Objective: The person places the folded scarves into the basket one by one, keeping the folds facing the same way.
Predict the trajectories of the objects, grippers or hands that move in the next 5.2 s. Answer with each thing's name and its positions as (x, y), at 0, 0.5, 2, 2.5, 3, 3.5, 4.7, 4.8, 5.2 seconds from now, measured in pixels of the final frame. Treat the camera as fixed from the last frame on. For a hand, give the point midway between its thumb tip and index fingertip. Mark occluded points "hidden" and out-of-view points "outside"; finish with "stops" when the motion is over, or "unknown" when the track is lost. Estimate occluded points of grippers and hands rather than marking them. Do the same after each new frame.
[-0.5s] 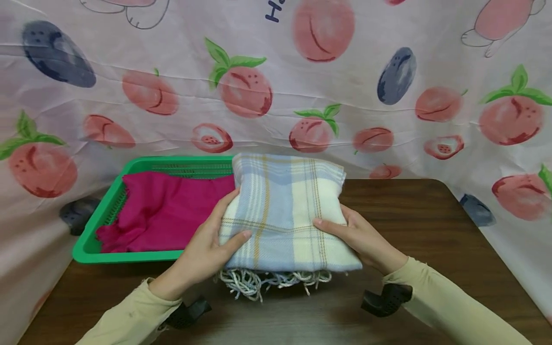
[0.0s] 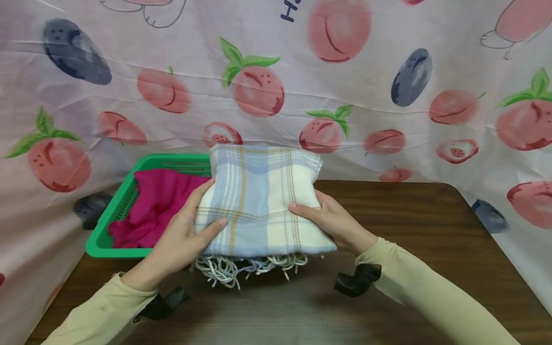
blue and cream plaid scarf: (260, 201) (233, 190) (197, 193) (199, 202) stops
left hand: (215, 199) (182, 182) (148, 185) (150, 200) (142, 206) (140, 230) unknown
right hand: (281, 200) (255, 190) (212, 196) (217, 205) (228, 201) (217, 225) (219, 243) (220, 238) (226, 208)

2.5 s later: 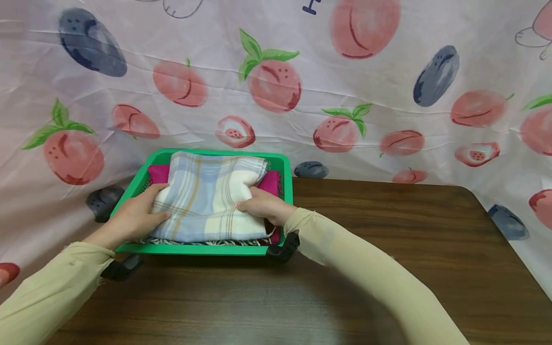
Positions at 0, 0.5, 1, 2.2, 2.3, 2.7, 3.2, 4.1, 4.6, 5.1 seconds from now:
left hand: (162, 196) (155, 202) (153, 226) unknown
right hand: (228, 202) (240, 199) (230, 224) (231, 241) (232, 237) (238, 206) (242, 210) (245, 218) (252, 250) unknown

